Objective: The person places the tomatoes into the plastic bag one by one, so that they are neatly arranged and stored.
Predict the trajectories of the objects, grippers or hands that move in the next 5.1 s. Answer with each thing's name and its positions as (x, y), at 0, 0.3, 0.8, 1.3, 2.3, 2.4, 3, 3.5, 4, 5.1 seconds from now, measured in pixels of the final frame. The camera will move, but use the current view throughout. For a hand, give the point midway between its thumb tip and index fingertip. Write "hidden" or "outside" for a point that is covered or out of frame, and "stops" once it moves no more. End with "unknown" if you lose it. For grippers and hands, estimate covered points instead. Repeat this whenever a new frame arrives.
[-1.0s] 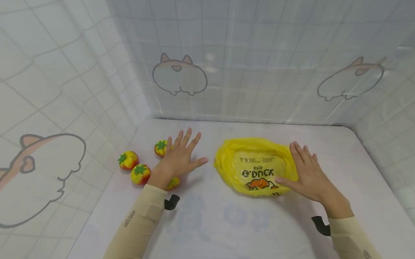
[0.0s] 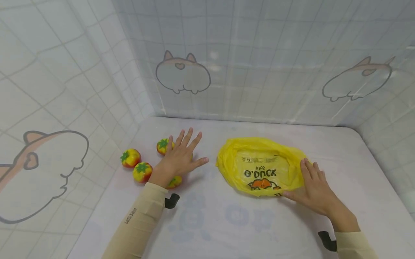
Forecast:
yellow-red toy tomato: (173, 180) (173, 180) (173, 180) (173, 180) (173, 180) (173, 180) (173, 180) (171, 178) (175, 174) (196, 160)

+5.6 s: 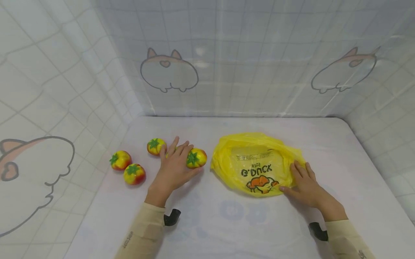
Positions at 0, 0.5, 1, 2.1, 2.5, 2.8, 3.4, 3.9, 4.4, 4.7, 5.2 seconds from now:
yellow-red toy tomato: (196, 158) (210, 155) (223, 155) (246, 155) (254, 154) (256, 154) (263, 157) (267, 160) (273, 162) stops
left hand: (191, 158) (206, 154) (219, 154) (243, 154) (251, 153) (253, 153) (259, 156) (264, 159) (270, 163) stops

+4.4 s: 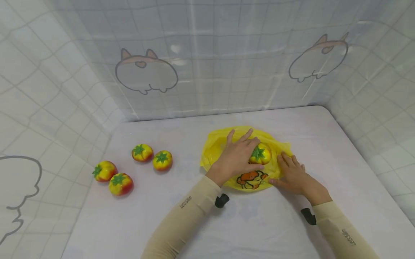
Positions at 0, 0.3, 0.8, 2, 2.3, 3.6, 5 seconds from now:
left hand: (258, 155) (259, 155) (260, 156) (265, 156) (264, 155) (254, 152) (216, 139)

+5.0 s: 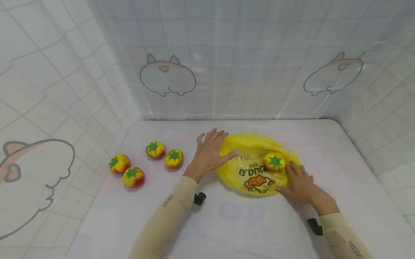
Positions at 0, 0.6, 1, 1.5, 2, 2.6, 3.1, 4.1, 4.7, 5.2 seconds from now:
yellow-red toy tomato: (174, 159) (174, 159) (174, 159) (174, 159) (174, 159) (174, 158) (174, 159) (183, 152) (199, 146) (214, 145)
left hand: (227, 143) (200, 142) (191, 147) (182, 151) (175, 153) (172, 156) (171, 159) (180, 152) (197, 145) (212, 145)

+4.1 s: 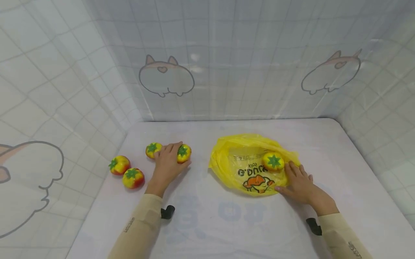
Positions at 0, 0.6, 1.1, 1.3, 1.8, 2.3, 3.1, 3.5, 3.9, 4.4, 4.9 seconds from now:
yellow-red toy tomato: (182, 153) (198, 147) (213, 146) (219, 146) (232, 148) (241, 149) (251, 151) (253, 152) (255, 155) stops
left hand: (180, 153) (197, 146) (211, 146) (218, 146) (231, 148) (240, 149) (252, 152) (253, 153) (254, 156) stops

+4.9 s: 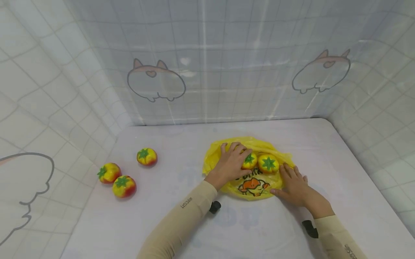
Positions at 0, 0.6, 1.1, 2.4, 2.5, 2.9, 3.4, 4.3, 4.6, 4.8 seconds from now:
left hand: (248, 162) (247, 163) (245, 157) (197, 147) (194, 147) (179, 147) (162, 148) (149, 151) (146, 154) (145, 154)

